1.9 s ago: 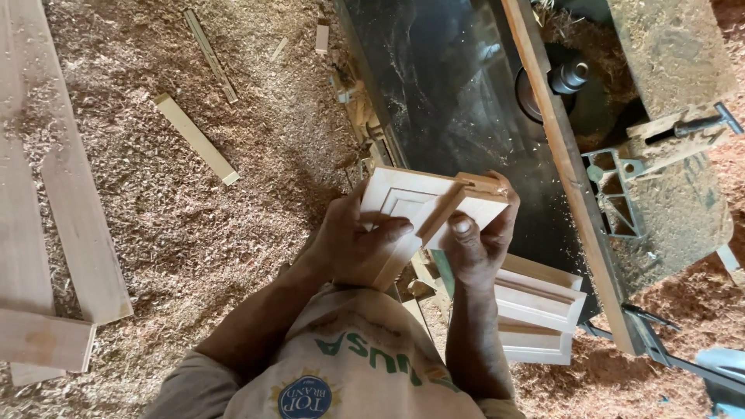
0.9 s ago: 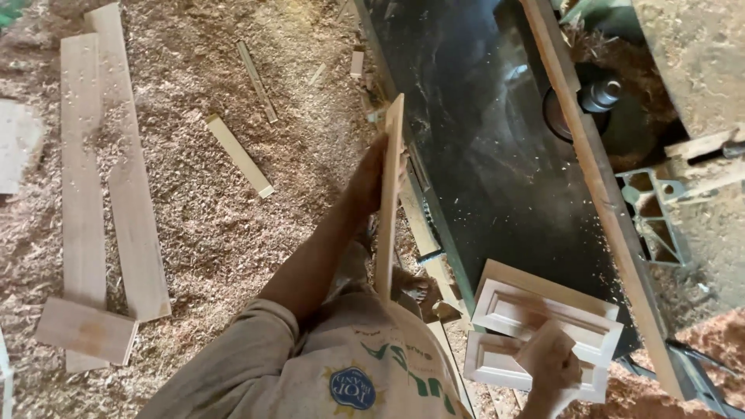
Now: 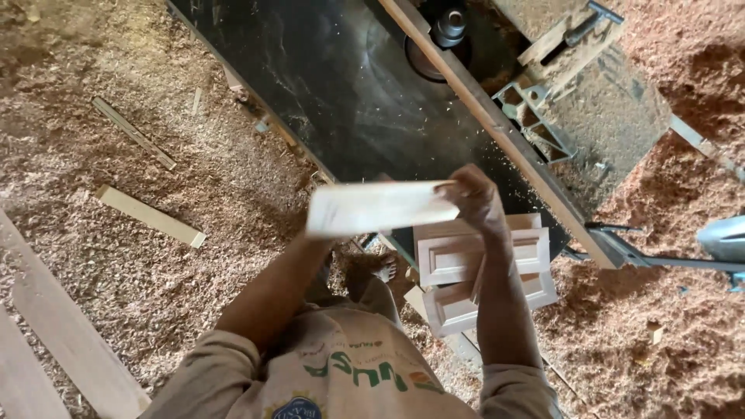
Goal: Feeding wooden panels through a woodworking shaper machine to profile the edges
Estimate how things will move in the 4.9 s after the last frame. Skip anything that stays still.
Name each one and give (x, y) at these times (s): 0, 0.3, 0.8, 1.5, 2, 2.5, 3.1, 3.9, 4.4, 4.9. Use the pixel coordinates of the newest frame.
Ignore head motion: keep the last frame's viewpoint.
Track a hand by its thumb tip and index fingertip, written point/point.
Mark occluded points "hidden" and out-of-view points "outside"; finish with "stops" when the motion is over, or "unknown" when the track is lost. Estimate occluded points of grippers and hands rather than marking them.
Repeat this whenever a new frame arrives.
raised wooden panel: (382, 207) (428, 174) (443, 169) (476, 144) (455, 128) (436, 103) (414, 76) (390, 47) (376, 32) (357, 13)
left hand: (372, 198)/(385, 196) (369, 168)/(372, 161) (431, 202)/(431, 173) (456, 165)/(467, 146) (442, 148)/(446, 128) (424, 128)/(427, 105) (401, 101)/(406, 78) (376, 67)/(383, 47) (363, 54)/(370, 32) (342, 27)/(352, 4)
right hand: (434, 193)/(442, 186) (465, 169)/(479, 171) (439, 189)/(447, 172) (466, 167)/(474, 146) (446, 145)/(454, 125) (427, 121)/(434, 102) (405, 93)/(411, 76) (380, 66)/(387, 49) (369, 49)/(376, 29) (349, 23)/(355, 7)

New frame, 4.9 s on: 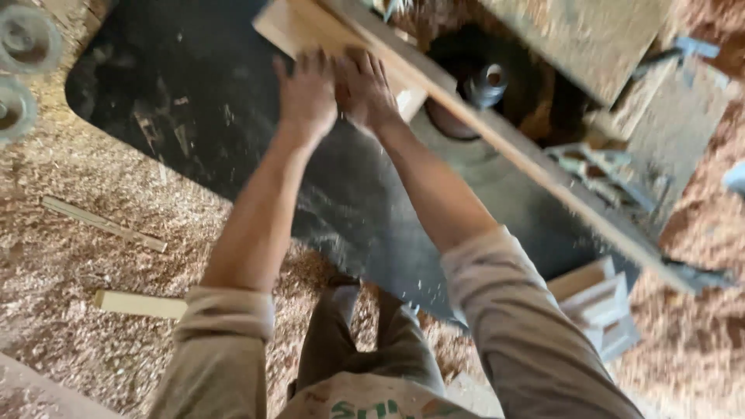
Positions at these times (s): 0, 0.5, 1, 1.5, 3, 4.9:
raised wooden panel: (340, 64) (262, 230) (300, 270) (373, 403) outside outside
small grooved wooden block: (556, 350) (556, 350) (565, 347) (438, 389) hidden outside
left hand: (326, 86)/(329, 52) (278, 239)/(234, 230) (296, 291)/(313, 281) outside/(366, 405) outside outside
right hand: (335, 83)/(335, 57) (312, 305)/(322, 256) (541, 347)/(577, 337) (427, 387)/(415, 348) outside outside

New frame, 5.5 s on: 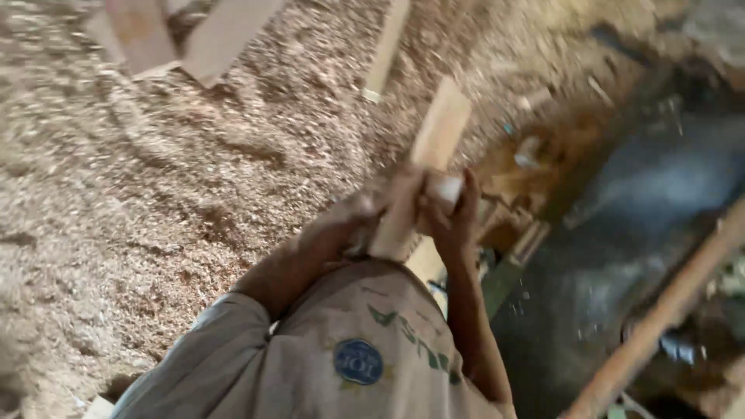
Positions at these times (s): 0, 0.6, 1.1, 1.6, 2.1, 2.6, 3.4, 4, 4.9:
raised wooden panel: (421, 169) (428, 165) (442, 185) (449, 213) (394, 146) (323, 37) (329, 43) stops
small grooved wooden block: (442, 192) (454, 235) (462, 238) (555, 190) (441, 256) (454, 250) outside outside outside
left hand: (402, 186)/(408, 171) (438, 178)/(427, 163) (461, 198)/(448, 189) (481, 233)/(475, 222) (423, 136)/(383, 126) (366, 55)/(338, 24) (489, 298)/(503, 290) (454, 406)/(500, 414) (485, 397)/(486, 389)
right hand: (427, 201)/(469, 173) (463, 226)/(468, 209) (472, 226)/(483, 212) (572, 186)/(574, 182) (437, 246)/(442, 224) (453, 239)/(468, 233) outside outside outside

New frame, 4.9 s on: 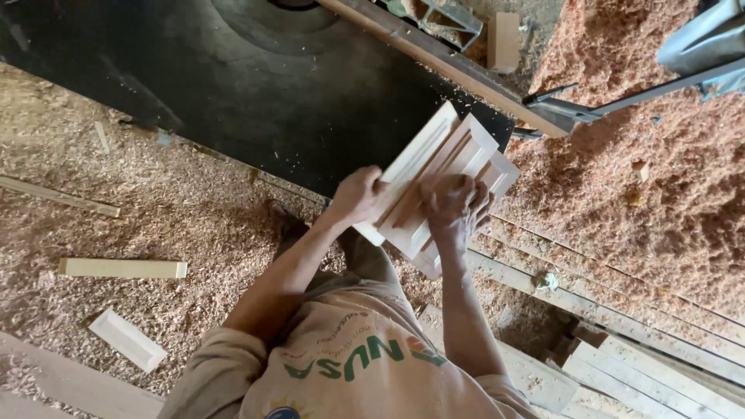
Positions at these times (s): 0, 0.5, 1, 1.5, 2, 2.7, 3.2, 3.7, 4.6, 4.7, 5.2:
raised wooden panel: (404, 172) (341, 150) (329, 126) (371, 84) (372, 50) (337, 35) (309, 21) (281, 5) outside outside outside
left hand: (384, 186)/(378, 183) (338, 179)/(339, 182) (341, 183)/(334, 167) (378, 117)/(371, 84) (378, 82)/(375, 52) (340, 60)/(341, 36) (313, 48)/(315, 21) (290, 41)/(286, 8) outside outside outside
right hand: (428, 192)/(468, 174) (384, 189)/(410, 170) (368, 180)/(372, 135) (383, 123)/(383, 96) (381, 84)/(380, 51) (347, 65)/(342, 33) (320, 56)/(316, 22) (293, 42)/(288, 7) outside outside (181, 8)/outside

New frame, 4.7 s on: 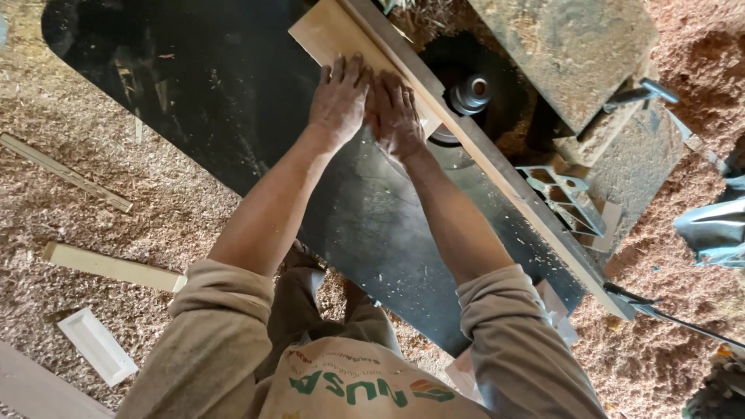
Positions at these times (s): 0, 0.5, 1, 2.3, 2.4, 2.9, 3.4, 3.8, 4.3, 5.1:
raised wooden panel: (364, 71) (325, 55) (335, 228) (500, 229) (501, 226) (487, 210) (473, 195) (461, 180) (443, 161) (408, 122)
left hand: (364, 97)/(370, 65) (305, 69)/(317, 39) (349, 261)/(345, 231) (481, 243)/(494, 221) (484, 237)/(495, 215) (475, 221)/(480, 197) (458, 210)/(467, 185) (449, 198)/(455, 175) (431, 178)/(439, 153) (396, 142)/(407, 112)
right hand: (369, 108)/(375, 74) (315, 87)/(322, 52) (356, 271)/(376, 223) (493, 252)/(500, 227) (494, 246)/(503, 222) (482, 229)/(488, 205) (469, 216)/(474, 191) (454, 201)/(460, 177) (438, 185)/(445, 158) (407, 149)/(413, 119)

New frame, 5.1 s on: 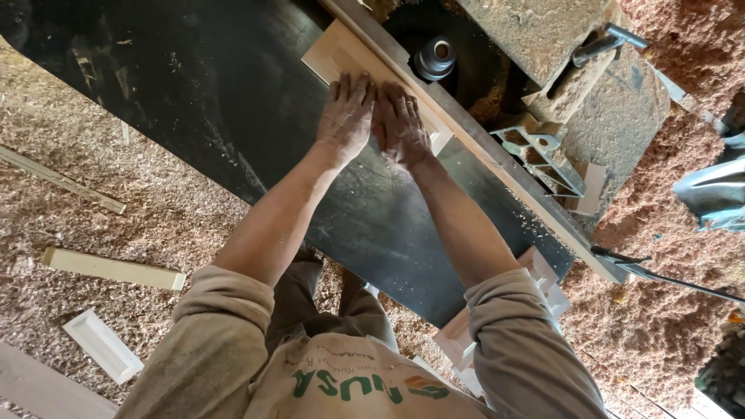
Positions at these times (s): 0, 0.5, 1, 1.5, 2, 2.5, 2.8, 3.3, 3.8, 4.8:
raised wooden panel: (376, 92) (346, 64) (308, 11) (275, 198) (298, 266) (358, 276) (400, 247) (445, 226) (478, 191) (448, 162)
left hand: (368, 115)/(375, 82) (338, 85)/(346, 52) (286, 34)/(295, 2) (266, 255)/(265, 193) (299, 293)/(297, 271) (347, 285)/(340, 268) (373, 283)/(369, 296) (437, 241)/(437, 217) (466, 202)/(473, 177) (439, 170)/(444, 150)
right hand: (374, 119)/(379, 88) (344, 90)/(348, 59) (300, 48)/(306, 11) (306, 237)/(328, 198) (319, 294)/(315, 295) (355, 328)/(364, 286) (387, 275)/(401, 238) (437, 248)/(449, 220) (472, 216)/(481, 188) (443, 188)/(450, 157)

